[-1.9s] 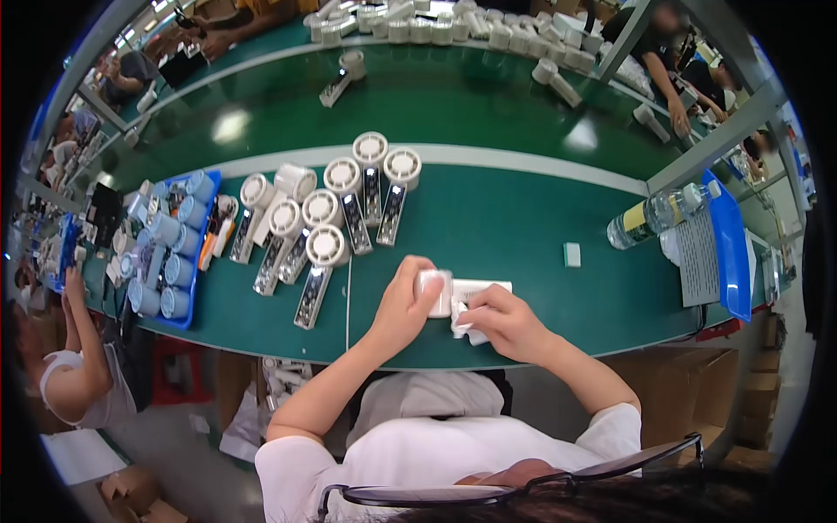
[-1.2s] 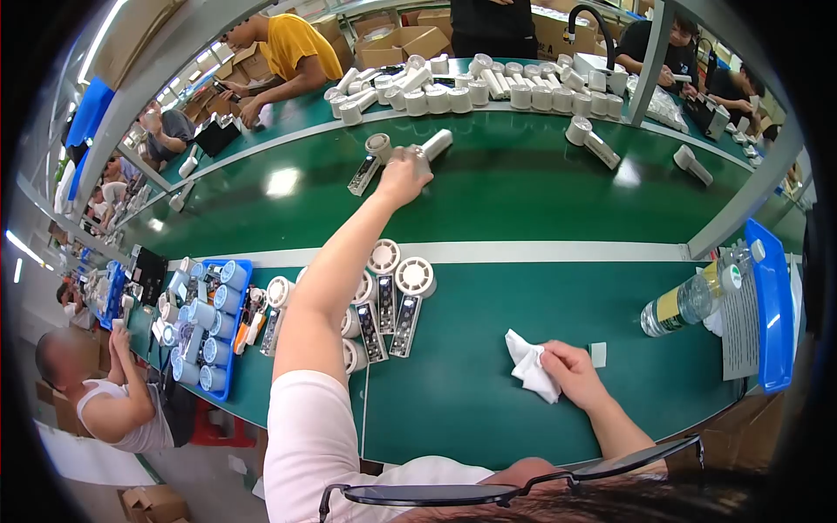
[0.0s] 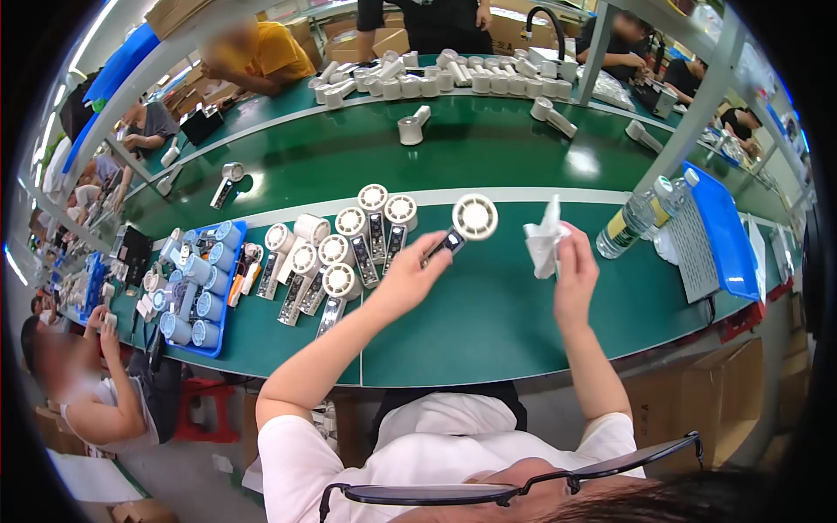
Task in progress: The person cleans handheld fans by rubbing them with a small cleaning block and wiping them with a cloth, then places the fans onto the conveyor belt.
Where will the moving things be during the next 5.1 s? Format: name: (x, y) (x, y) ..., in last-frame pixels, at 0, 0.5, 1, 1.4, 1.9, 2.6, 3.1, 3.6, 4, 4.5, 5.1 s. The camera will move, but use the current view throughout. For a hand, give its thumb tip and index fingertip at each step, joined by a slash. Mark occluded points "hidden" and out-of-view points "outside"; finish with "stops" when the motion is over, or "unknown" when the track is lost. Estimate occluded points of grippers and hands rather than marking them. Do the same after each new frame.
white handheld fan: (464, 229) (481, 302) (458, 288) (464, 287) (449, 303) (439, 307) (441, 312) (426, 301) (426, 313) (425, 316) (422, 306)
white cloth: (545, 239) (476, 273) (475, 272) (458, 325) (469, 310) (484, 286) (485, 267) (440, 305) (444, 329) (451, 341) (465, 319)
left hand: (449, 255)/(450, 238) (470, 333)/(468, 304) (462, 318)/(461, 300) (445, 311)/(451, 284) (428, 271)/(439, 266) (426, 291)/(428, 279) (422, 295)/(429, 282) (422, 301)/(424, 279) (425, 317)/(428, 286) (426, 305)/(426, 288) (385, 272)/(394, 277)
right hand: (563, 238)/(555, 229) (500, 263)/(481, 271) (480, 294)/(480, 268) (457, 305)/(450, 297) (457, 323)/(458, 297) (504, 254)/(471, 263) (485, 256)/(486, 253) (444, 312)/(451, 308) (435, 334)/(443, 318) (442, 341)/(453, 334) (485, 298)/(460, 302)

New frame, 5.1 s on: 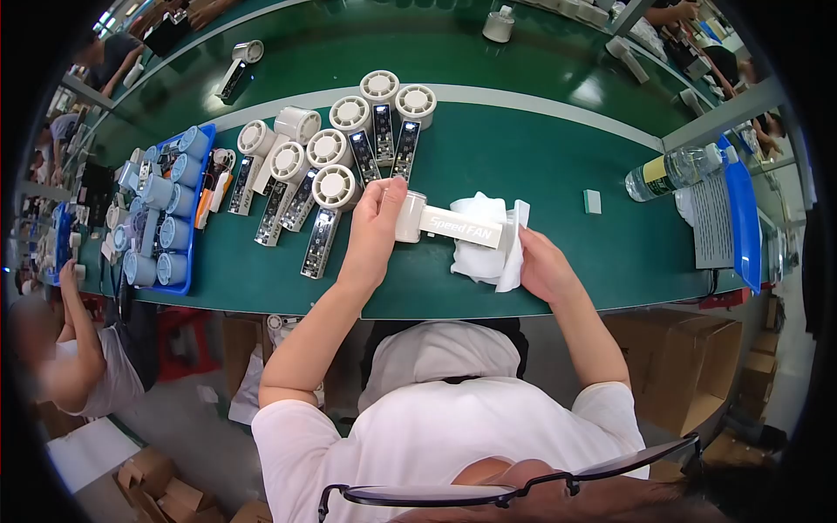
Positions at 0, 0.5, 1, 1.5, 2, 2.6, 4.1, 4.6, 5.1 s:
white handheld fan: (442, 224) (452, 231) (478, 263) (480, 254) (453, 241) (469, 191) (428, 14) stops
white handheld fan: (239, 69) (239, 69) (239, 69) (239, 69) (239, 69) (239, 69) (397, 3) (526, 199) (499, 248)
white cloth: (489, 243) (515, 230) (522, 217) (529, 211) (486, 235) (514, 196) (505, 205) (516, 178) (496, 197)
left hand: (400, 179)/(407, 185) (425, 212)/(420, 194) (455, 300)/(470, 302) (456, 298)/(473, 287) (439, 249)/(432, 205) (435, 175)/(433, 163) (372, 42)/(372, 46) (494, 232)/(479, 194) (492, 295)/(498, 273)
right hand: (516, 221)/(484, 222) (521, 228)/(505, 216) (544, 212)/(524, 210) (543, 218)/(527, 210) (502, 248)/(488, 221) (535, 178)/(502, 180) (523, 187)/(496, 189) (528, 218)/(520, 170) (513, 189)/(477, 196)

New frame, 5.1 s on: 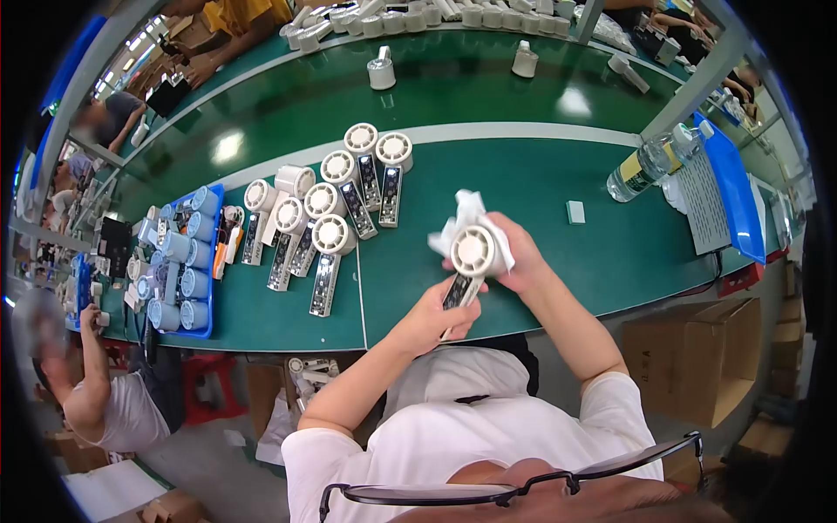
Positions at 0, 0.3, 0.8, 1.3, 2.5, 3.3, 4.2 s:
white handheld fan: (467, 269) (449, 254) (432, 280) (424, 282) (456, 286) (454, 288) (343, 82)
white cloth: (471, 225) (473, 268) (462, 284) (457, 294) (505, 251) (505, 249) (511, 199)
left hand: (478, 315)/(484, 294) (468, 282)/(474, 289) (420, 266)/(417, 239) (433, 279)/(426, 254) (438, 326)/(436, 296) (437, 335)/(431, 283) (350, 84)/(325, 76)
right hand: (485, 214)/(453, 227) (474, 252)/(450, 269) (456, 299)/(451, 271) (450, 310)/(450, 294) (521, 241)/(495, 238) (507, 234)/(487, 235) (511, 191)/(500, 182)

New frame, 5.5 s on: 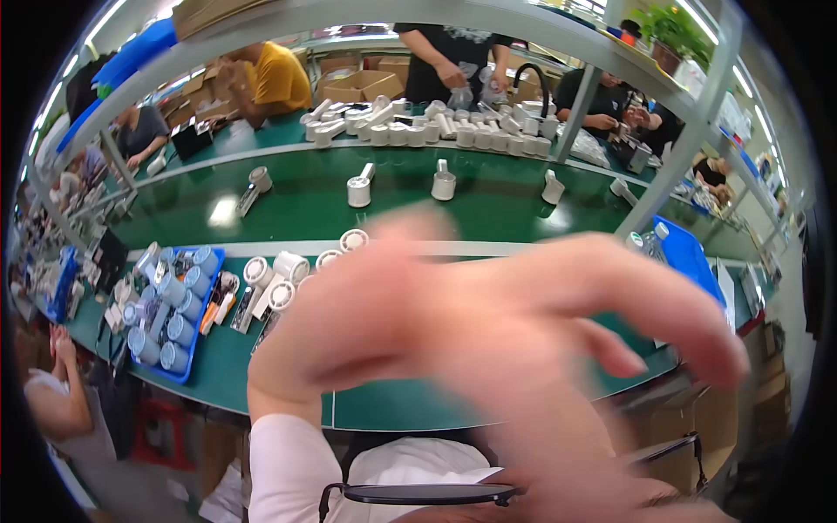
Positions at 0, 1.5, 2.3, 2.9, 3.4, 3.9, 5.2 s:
white handheld fan: hidden (460, 319) (454, 325) (435, 305) (423, 298) (432, 308) (425, 301)
white cloth: hidden (476, 331) (444, 299) (510, 280) (479, 293) (640, 263) (469, 331)
clear plastic bottle with yellow label: (600, 274) (600, 274) (600, 274) (600, 274) (600, 274) (600, 274) (538, 360)
left hand: (711, 296)/(665, 472) (454, 336)/(458, 335) (456, 357)/(445, 338) (446, 329)/(437, 323) (440, 315)/(427, 311) (448, 324)/(438, 320) (442, 318)/(431, 320)
right hand: (479, 301)/(472, 293) (497, 287)/(466, 285) (445, 297)/(440, 297) (530, 260)/(509, 238) (500, 269)/(475, 253) (673, 271)/(656, 234) (538, 380)/(542, 336)

